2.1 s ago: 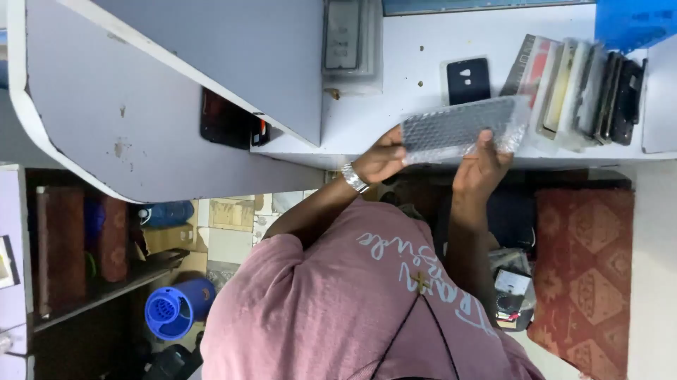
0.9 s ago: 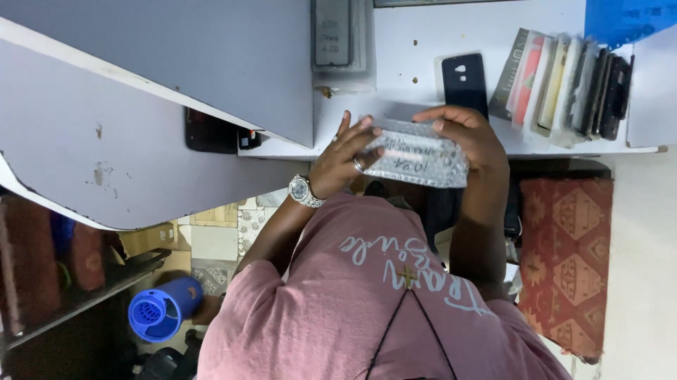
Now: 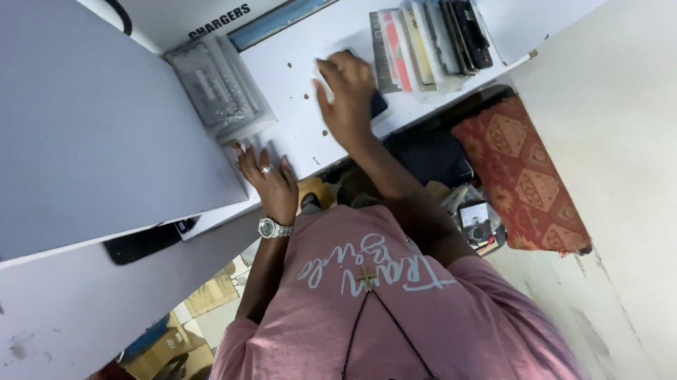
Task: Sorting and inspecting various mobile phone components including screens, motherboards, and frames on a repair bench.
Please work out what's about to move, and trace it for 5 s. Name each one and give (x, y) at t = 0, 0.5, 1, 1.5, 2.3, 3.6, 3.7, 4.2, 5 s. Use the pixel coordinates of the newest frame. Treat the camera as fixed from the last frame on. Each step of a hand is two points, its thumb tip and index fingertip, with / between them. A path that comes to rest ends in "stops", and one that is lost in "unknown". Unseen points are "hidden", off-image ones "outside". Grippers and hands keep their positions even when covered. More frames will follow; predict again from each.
pink part in clear sleeve: (396, 51) (402, 44) (402, 20) (401, 37) (325, 107) (198, 90) (197, 86) (207, 86) (207, 86)
left hand: (280, 159)/(267, 150) (393, 61)/(393, 41) (407, 42)/(411, 36) (394, 32)/(392, 38) (305, 120)/(303, 108) (272, 158)/(270, 148) (274, 160)/(268, 149) (278, 156)/(265, 146) (414, 43)/(415, 44)
right hand: (315, 77)/(317, 62) (399, 77)/(438, 32) (418, 62)/(452, 30) (428, 63)/(456, 25) (332, 112)/(335, 96) (207, 89)/(215, 82) (207, 84)/(217, 82) (392, 62)/(407, 41) (454, 61)/(487, 42)

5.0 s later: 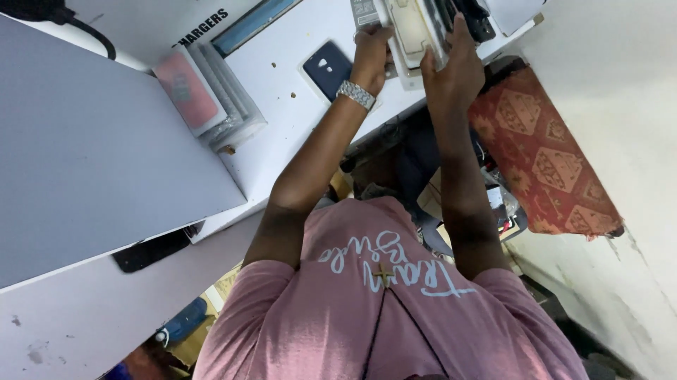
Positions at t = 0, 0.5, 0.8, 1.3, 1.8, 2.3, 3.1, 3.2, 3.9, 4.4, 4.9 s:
packaged white phone frames: (404, 34) (388, 33) (348, 58) (311, 92) (281, 116) (287, 132) (201, 96) (190, 92) (188, 97) stops
left hand: (393, 26)/(395, 26) (384, 37)/(363, 23) (342, 66)/(323, 49) (305, 108)/(290, 94) (244, 113)/(253, 63) (282, 140)/(293, 91) (251, 167)/(240, 155) (255, 166)/(242, 156) (258, 167)/(242, 158) (283, 158)/(270, 143) (386, 130)/(381, 111)
right hand: (430, 42)/(462, 18) (440, 41)/(453, 29) (425, 58)/(431, 52) (334, 122)/(335, 111) (358, 125)/(327, 126) (315, 145)/(316, 139) (200, 88)/(204, 65) (185, 82)/(190, 47) (193, 84)/(208, 49) (397, 77)/(419, 43) (429, 69)/(429, 51)

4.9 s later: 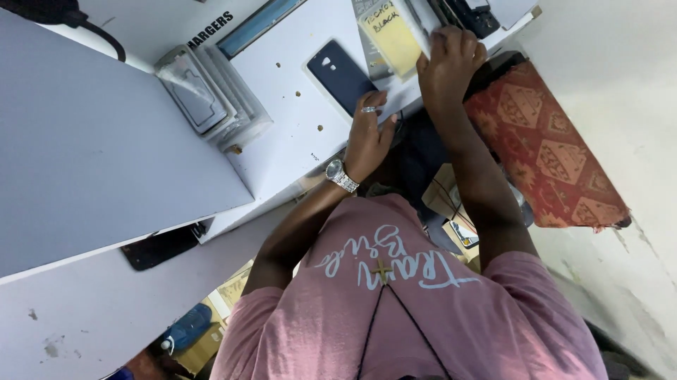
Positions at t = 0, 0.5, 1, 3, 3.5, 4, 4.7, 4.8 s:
clear bag of screen glass with blue writing: (425, 19) (361, 62) (325, 109) (184, 88) (184, 88) hidden hidden hidden
yellow labelled packet: (391, 38) (391, 38) (391, 38) (391, 38) (388, 21) (302, 50) (176, 92) (176, 92)
left hand: (393, 116)/(388, 99) (356, 92)/(356, 69) (333, 116)/(316, 99) (279, 158)/(260, 147) (280, 158)/(264, 147) (280, 159)/(266, 145) stops
right hand: (433, 56)/(433, 38) (371, 97)/(378, 82) (337, 127)/(355, 102) (255, 88)/(258, 47) (393, 26)/(400, 5) unknown

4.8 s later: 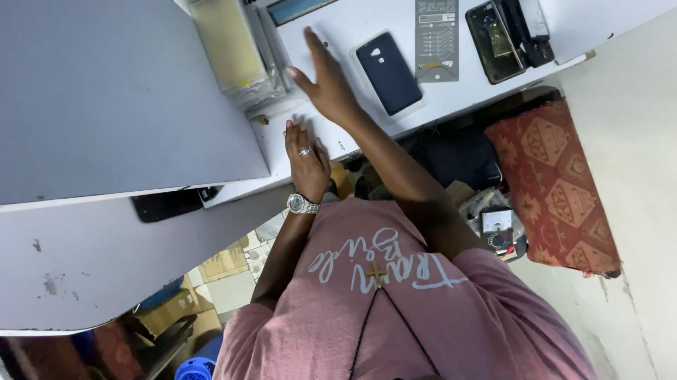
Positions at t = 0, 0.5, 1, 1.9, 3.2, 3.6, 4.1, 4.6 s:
yellow labelled packet: (228, 44) (228, 44) (228, 44) (228, 44) (240, 53) (301, 44) (563, 142) (534, 172)
grey printed card: (436, 37) (435, 32) (435, 34) (441, 29) (437, 24) (437, 24) (439, 19) (440, 29)
stack of packaged phone parts: (262, 72) (262, 72) (262, 72) (262, 72) (250, 72) (290, 57) (545, 135) (523, 166)
left hand: (314, 141)/(305, 126) (315, 144)/(308, 129) (311, 150)/(306, 129) (280, 89)/(256, 53) (302, 122)/(277, 110) (310, 151)/(306, 134) (464, 102)/(449, 60) (468, 74)/(443, 50)
right hand: (294, 69)/(308, 30) (414, 69)/(459, 31) (454, 48)/(469, 4) (420, 70)/(437, 7) (237, 35)/(243, 41) (312, 41)/(304, 38) (511, 206)/(545, 164) (517, 200)/(532, 174)

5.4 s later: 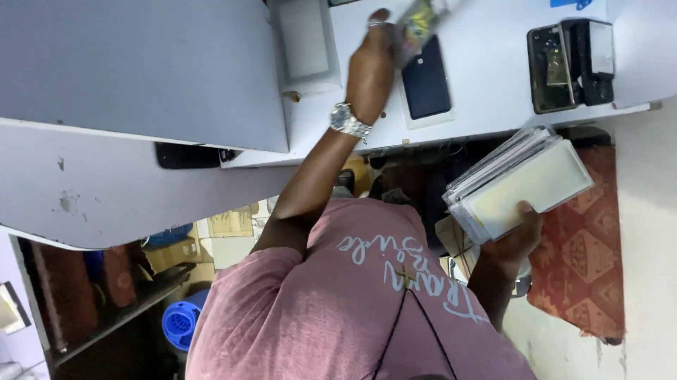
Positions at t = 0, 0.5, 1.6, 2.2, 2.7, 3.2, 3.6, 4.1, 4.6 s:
yellow labelled packet: (527, 190) (474, 162) (284, 23) (282, 25) (294, 28) stops
grey printed card: (419, 26) (291, 35) hidden hidden hidden hidden hidden hidden hidden
stack of packaged phone parts: (513, 182) (465, 156) (299, 46) (298, 47) (308, 52) stops
left hand: (390, 47)/(387, 15) (300, 65)/(299, 51) (340, 119)/(312, 92) (338, 121)/(311, 95) (383, 144)/(376, 120) (552, 96)/(551, 76) (395, 119)/(408, 95) (345, 59)/(331, 31) (372, 43)/(341, 21)
right hand: (522, 206)/(522, 184) (451, 188)/(468, 170) (294, 19)/(304, 16) outside (537, 94)/(578, 80) (559, 85)/(631, 70) (416, 122)/(458, 94) (416, 116)/(427, 92) (421, 118)/(425, 98)

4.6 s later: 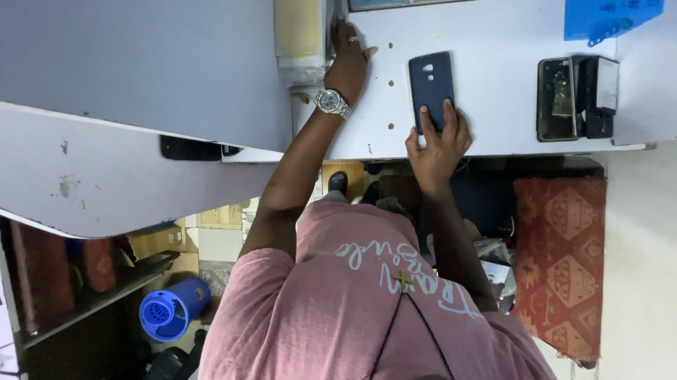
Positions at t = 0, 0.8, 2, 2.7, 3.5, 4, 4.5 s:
dark blue phone back cover: (433, 92) (366, 94) (286, 23) (317, 30) stops
bunch of black phone screens: (597, 95) (597, 95) (597, 95) (583, 113) (490, 95) (410, 99) (408, 96)
phone frame with exposed circuitry: (556, 99) (556, 99) (556, 99) (548, 105) (458, 108) (379, 100) (376, 92)
left hand: (376, 47)/(348, 22) (360, 104)/(347, 82) (344, 129)/(323, 107) (408, 143)/(402, 116) (435, 150)/(433, 128) (363, 126)/(359, 103) (379, 122)/(381, 113)
right hand: (417, 126)/(423, 107) (381, 139)/(394, 110) (312, 25)/outside (566, 123)/(607, 105) (481, 123)/(498, 107) (388, 120)/(406, 107) (398, 117)/(418, 89)

